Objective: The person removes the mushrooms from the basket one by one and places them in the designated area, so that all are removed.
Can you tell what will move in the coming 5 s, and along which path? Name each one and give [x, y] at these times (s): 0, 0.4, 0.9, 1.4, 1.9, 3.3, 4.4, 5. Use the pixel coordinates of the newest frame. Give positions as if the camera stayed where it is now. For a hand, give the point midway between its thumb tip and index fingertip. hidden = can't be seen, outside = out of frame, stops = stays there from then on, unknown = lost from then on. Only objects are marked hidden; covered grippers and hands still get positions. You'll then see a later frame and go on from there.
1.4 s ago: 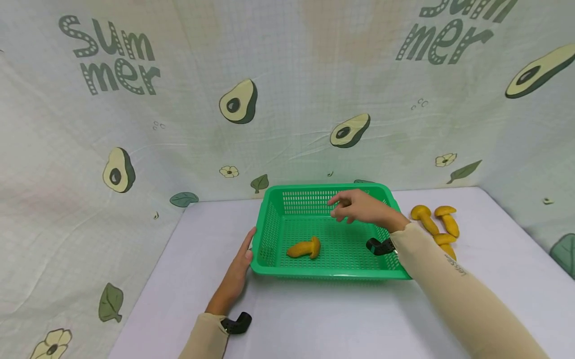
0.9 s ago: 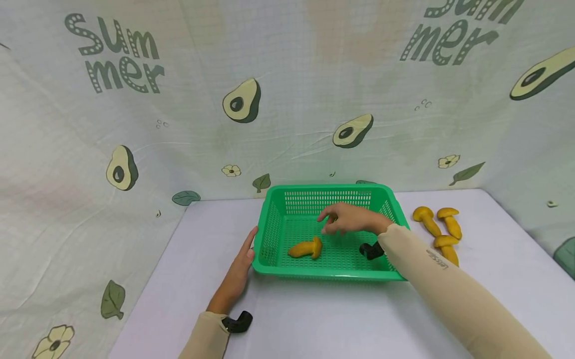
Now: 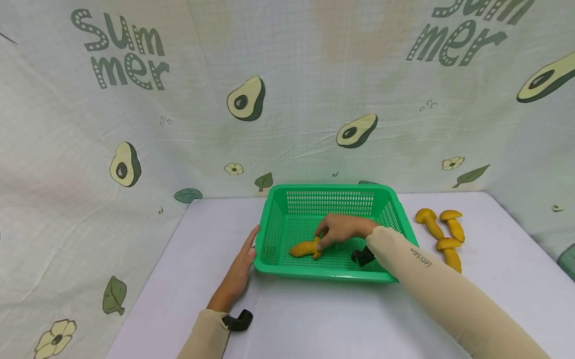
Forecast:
yellow mushroom: [307, 248] [309, 250] [311, 232] [317, 217] [321, 213] [386, 200] [444, 236] [473, 249]
right hand: [318, 245] [319, 246] [321, 230] [324, 212] [326, 204] [389, 185] [450, 220] [479, 230]

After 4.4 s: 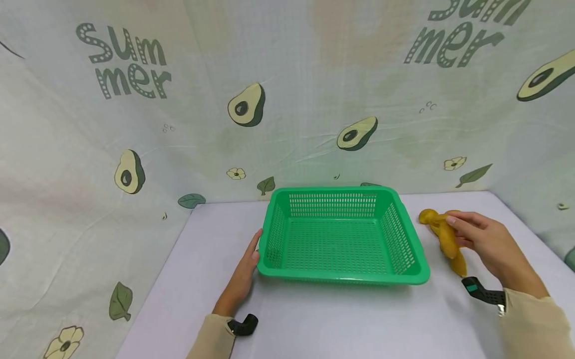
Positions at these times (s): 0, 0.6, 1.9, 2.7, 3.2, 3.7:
yellow mushroom: [447, 236] [477, 250] [485, 257] [483, 253] [481, 252] hidden
right hand: [453, 221] [482, 230] [494, 239] stops

